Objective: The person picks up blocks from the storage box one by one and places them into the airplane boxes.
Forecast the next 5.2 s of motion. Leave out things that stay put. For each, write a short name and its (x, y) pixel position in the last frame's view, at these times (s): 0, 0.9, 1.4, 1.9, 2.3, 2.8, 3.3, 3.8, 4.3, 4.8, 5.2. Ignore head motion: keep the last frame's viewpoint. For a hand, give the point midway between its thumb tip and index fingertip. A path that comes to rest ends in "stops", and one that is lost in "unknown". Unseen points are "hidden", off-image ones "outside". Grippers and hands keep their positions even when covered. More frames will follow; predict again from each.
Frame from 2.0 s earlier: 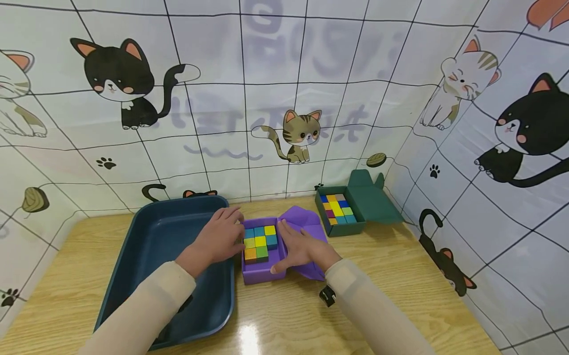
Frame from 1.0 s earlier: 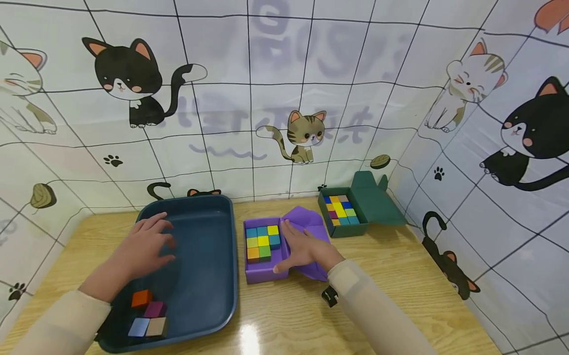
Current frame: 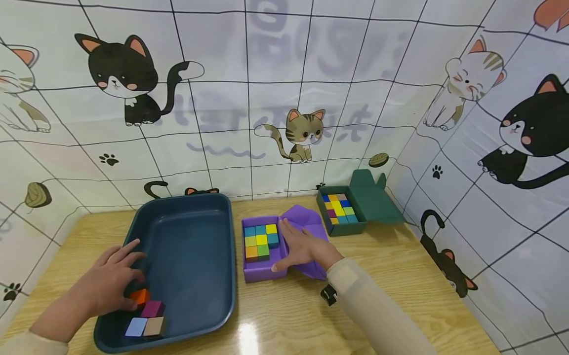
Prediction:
orange-red block: (140, 297) (147, 278) (169, 252) (208, 234) (240, 230) (268, 236) (275, 243) (276, 248) stops
left hand: (144, 298) (148, 281) (170, 254) (209, 236) (242, 233) (271, 238) (278, 246) (276, 250) (276, 246) (241, 241) (194, 247)

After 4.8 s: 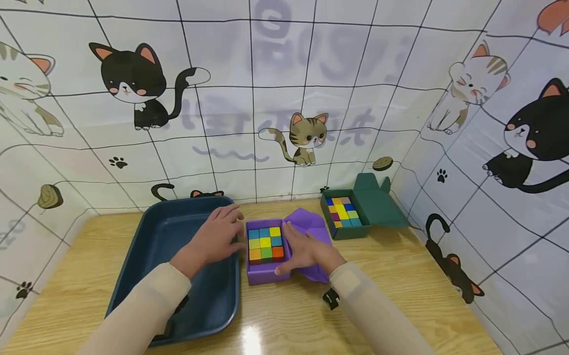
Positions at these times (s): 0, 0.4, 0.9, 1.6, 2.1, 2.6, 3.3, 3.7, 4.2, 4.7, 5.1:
magenta block: (158, 309) (158, 309) (158, 309) (159, 309) (160, 301) (158, 300) (167, 273) (182, 259) (204, 237) (248, 238) (257, 253)
left hand: (245, 243) (199, 248) (167, 276) (163, 307) (163, 303) (159, 304) (168, 276) (182, 262) (206, 240) (250, 240) (260, 254)

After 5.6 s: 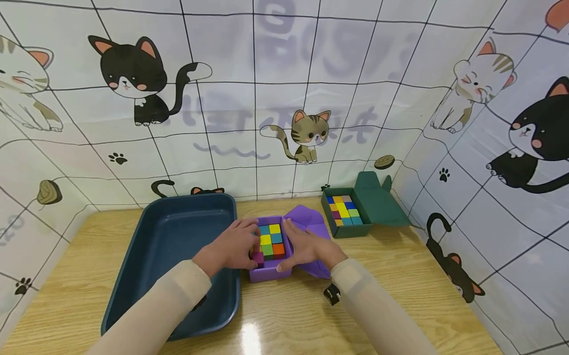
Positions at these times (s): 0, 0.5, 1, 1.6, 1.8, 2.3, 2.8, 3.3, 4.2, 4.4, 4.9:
light blue block: (142, 324) (142, 324) (142, 324) (142, 324) (142, 324) (142, 324) (142, 324) (143, 324) (144, 315) (143, 310) (153, 292)
left hand: (260, 261) (258, 262) (259, 259) (214, 255) (200, 265) (163, 296) (149, 320) (148, 327) (147, 317) (147, 312) (158, 294)

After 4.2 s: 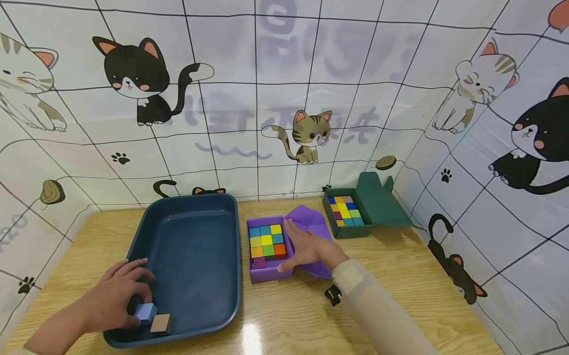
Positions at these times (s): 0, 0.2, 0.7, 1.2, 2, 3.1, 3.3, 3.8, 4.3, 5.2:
light blue block: (146, 314) (145, 309) (155, 291) (180, 269) (229, 241) (272, 255) (272, 257) (269, 260) stops
left hand: (148, 316) (149, 312) (159, 293) (183, 270) (232, 241) (276, 257) (275, 260) (270, 262) (268, 261) (240, 243)

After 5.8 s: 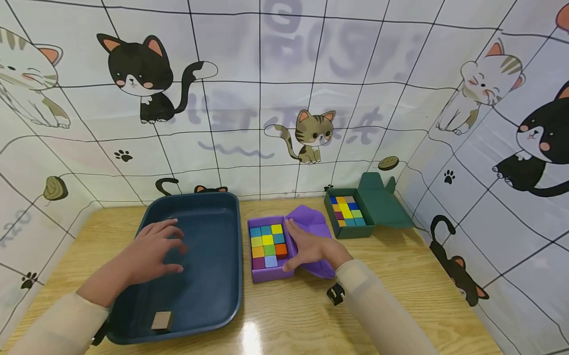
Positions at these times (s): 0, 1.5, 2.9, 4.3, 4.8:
tan wooden block: (162, 321) (163, 318) (206, 252) (282, 255) (283, 259)
left hand: (186, 265) (164, 322) (206, 253) (283, 259) (283, 256)

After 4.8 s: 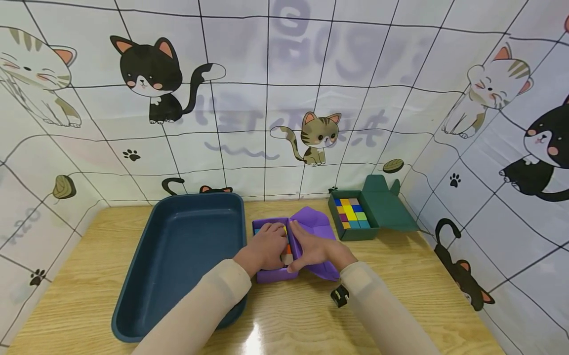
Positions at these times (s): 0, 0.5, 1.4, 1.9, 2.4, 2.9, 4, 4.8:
magenta block: (263, 264) (263, 264) (263, 264) (263, 264) (262, 264) hidden (262, 283) (274, 294)
light blue block: (275, 262) (275, 262) (275, 262) (275, 262) (274, 262) hidden (273, 280) (287, 290)
purple cardboard box: (276, 251) (276, 251) (276, 251) (276, 251) (274, 250) hidden (276, 268) (289, 278)
left hand: (287, 257) (287, 257) (202, 221) (147, 240) (138, 252) stops

